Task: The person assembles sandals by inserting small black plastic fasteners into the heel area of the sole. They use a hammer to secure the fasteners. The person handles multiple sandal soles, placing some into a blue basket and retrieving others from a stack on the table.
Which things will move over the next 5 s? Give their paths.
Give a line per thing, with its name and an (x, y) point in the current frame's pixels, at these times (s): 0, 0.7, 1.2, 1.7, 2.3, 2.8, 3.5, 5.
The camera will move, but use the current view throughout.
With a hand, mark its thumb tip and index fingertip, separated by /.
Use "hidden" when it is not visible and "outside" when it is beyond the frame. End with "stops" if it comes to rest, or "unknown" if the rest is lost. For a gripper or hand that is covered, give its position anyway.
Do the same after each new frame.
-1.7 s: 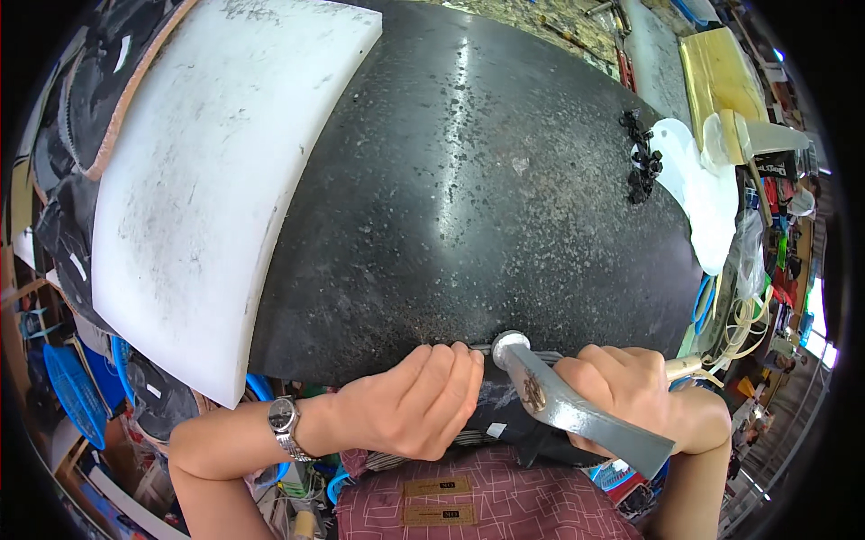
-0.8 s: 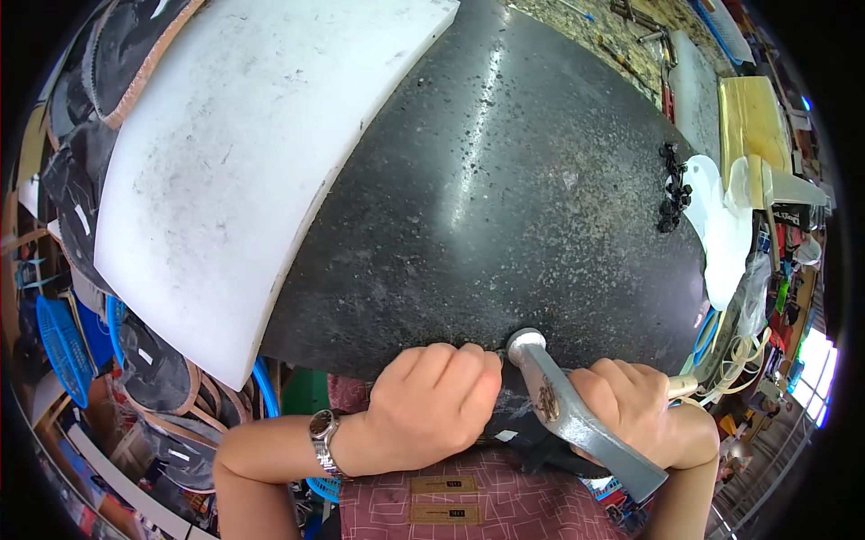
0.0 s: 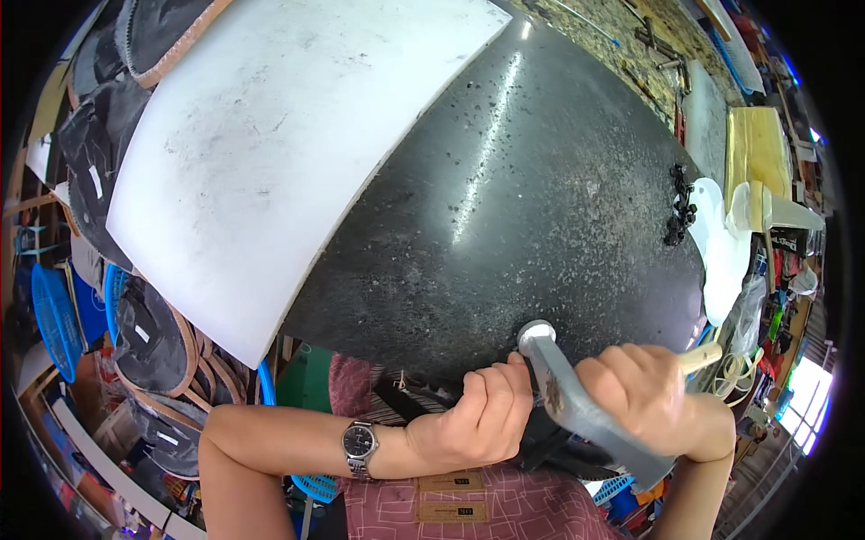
metal hammer with wooden handle: (592, 398) (592, 378) (800, 339) (608, 112) (574, 96) (373, 49) outside outside
black shoe upper with tan stitched trim: (534, 429) (549, 432) (627, 340) (559, 5) outside (578, 32) stops
black shoe upper with tan stitched trim: (169, 24) (169, 24) (169, 24) outside (164, 31) hidden (149, 138) (193, 154)
left hand: (503, 369)/(503, 361) (503, 412)/(505, 385) (653, 261)/(666, 196) outside outside unknown
right hand: (594, 399)/(593, 370) (578, 382)/(587, 363) (790, 354)/(805, 321) (544, 79)/(535, 73) (476, 38)/(499, 27) unknown

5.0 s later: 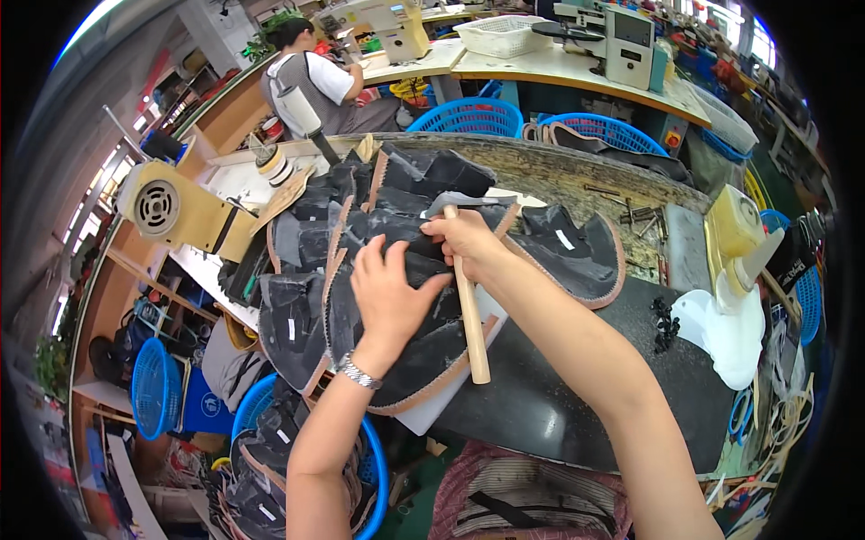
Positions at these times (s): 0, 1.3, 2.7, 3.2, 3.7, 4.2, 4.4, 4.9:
metal hammer with wooden handle: (462, 270) (386, 230) (626, 368) (538, 438) stops
black shoe upper with tan stitched trim: (395, 331) (372, 385) (366, 420) (401, 397) (418, 399) (419, 402) (425, 397) (436, 395)
black shoe upper with tan stitched trim: (412, 223) (396, 291) (354, 291) (354, 291) (354, 291) (368, 269) (379, 260) (383, 260)
left hand: (437, 278)/(406, 245) (317, 456)/(318, 446) (423, 324)/(415, 303) (347, 307)/(338, 298) (370, 310)/(331, 283) (376, 310)/(333, 272) (374, 311)/(336, 275) (378, 310)/(339, 276)
right hand: (421, 225)/(430, 225) (382, 224)/(383, 217) (596, 379)/(596, 357) (373, 343)/(381, 329) (389, 308)/(391, 298) (389, 286)/(392, 283) (388, 290)/(388, 284) (409, 259)/(412, 255)

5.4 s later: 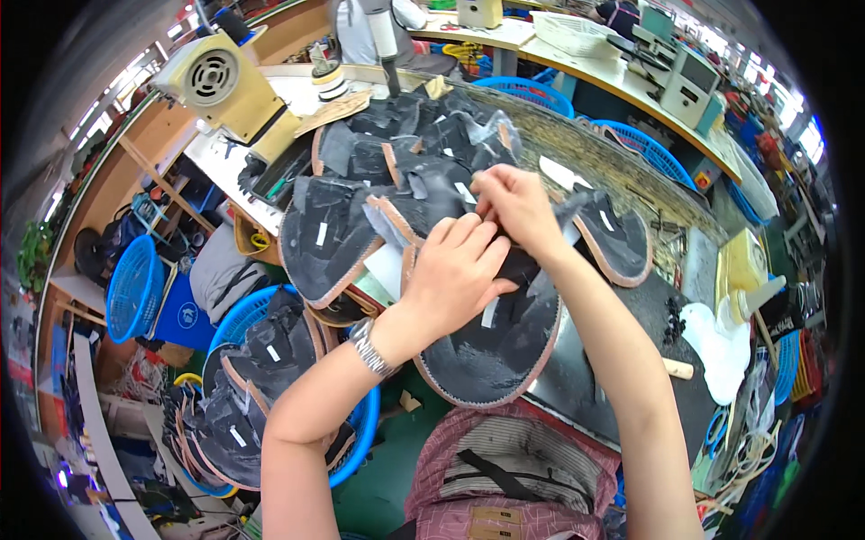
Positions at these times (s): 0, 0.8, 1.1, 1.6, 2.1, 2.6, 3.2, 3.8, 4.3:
metal hammer with wooden handle: (669, 366) (608, 329) (646, 349) (644, 459) (649, 452) (650, 445) (651, 443) (673, 404) (640, 445)
black shoe upper with tan stitched trim: (489, 327) (643, 441) (667, 483) (623, 447) (622, 429) (619, 430) (624, 427) (637, 437) (587, 446)
left hand: (495, 271)/(501, 234) (590, 409)/(586, 394) (647, 509)/(660, 498) (583, 428)/(589, 399) (603, 399)/(609, 395) (594, 417)/(600, 403) (600, 419)/(603, 410) (613, 427)/(621, 410) (589, 410)/(601, 404)
right hand: (483, 175)/(482, 188) (617, 358)/(611, 330) (627, 349)/(634, 332) (641, 458)/(650, 443) (649, 441)/(655, 423) (647, 423)/(652, 407) (650, 425)/(651, 404) (654, 402)/(660, 392) (633, 441)/(642, 425)

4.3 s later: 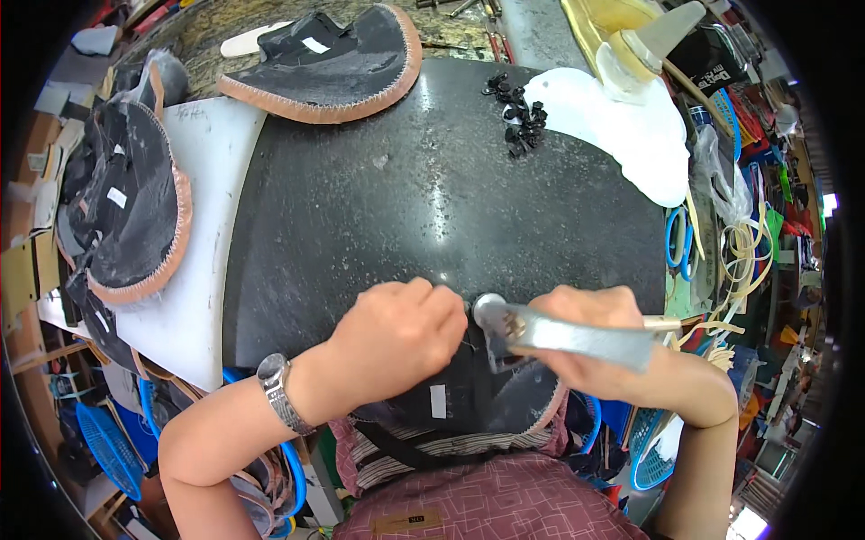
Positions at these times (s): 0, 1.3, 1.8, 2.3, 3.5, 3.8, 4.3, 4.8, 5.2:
metal hammer with wooden handle: (561, 333) (525, 368) (526, 348) (497, 350) (445, 363) (426, 365) (452, 349) (430, 339) (429, 347)
black shoe upper with tan stitched trim: (459, 389) (435, 389) (433, 365) (439, 381) (387, 397) (380, 403) (380, 380) (396, 380) (379, 385)
left hand: (438, 329)/(452, 311) (416, 358)/(417, 341) (375, 355)/(389, 325) (389, 366)/(390, 349) (336, 392)/(345, 361) (339, 385)/(335, 363) (344, 360)/(345, 333) (357, 356)/(354, 336) (351, 354)/(344, 335)
right hand: (537, 351)/(538, 325) (514, 369)/(506, 338) (516, 357)/(506, 323) (493, 357)/(480, 323) (435, 379)/(427, 355) (422, 384)/(405, 355) (456, 360)/(420, 327) (433, 357)/(404, 315) (436, 358)/(404, 321)

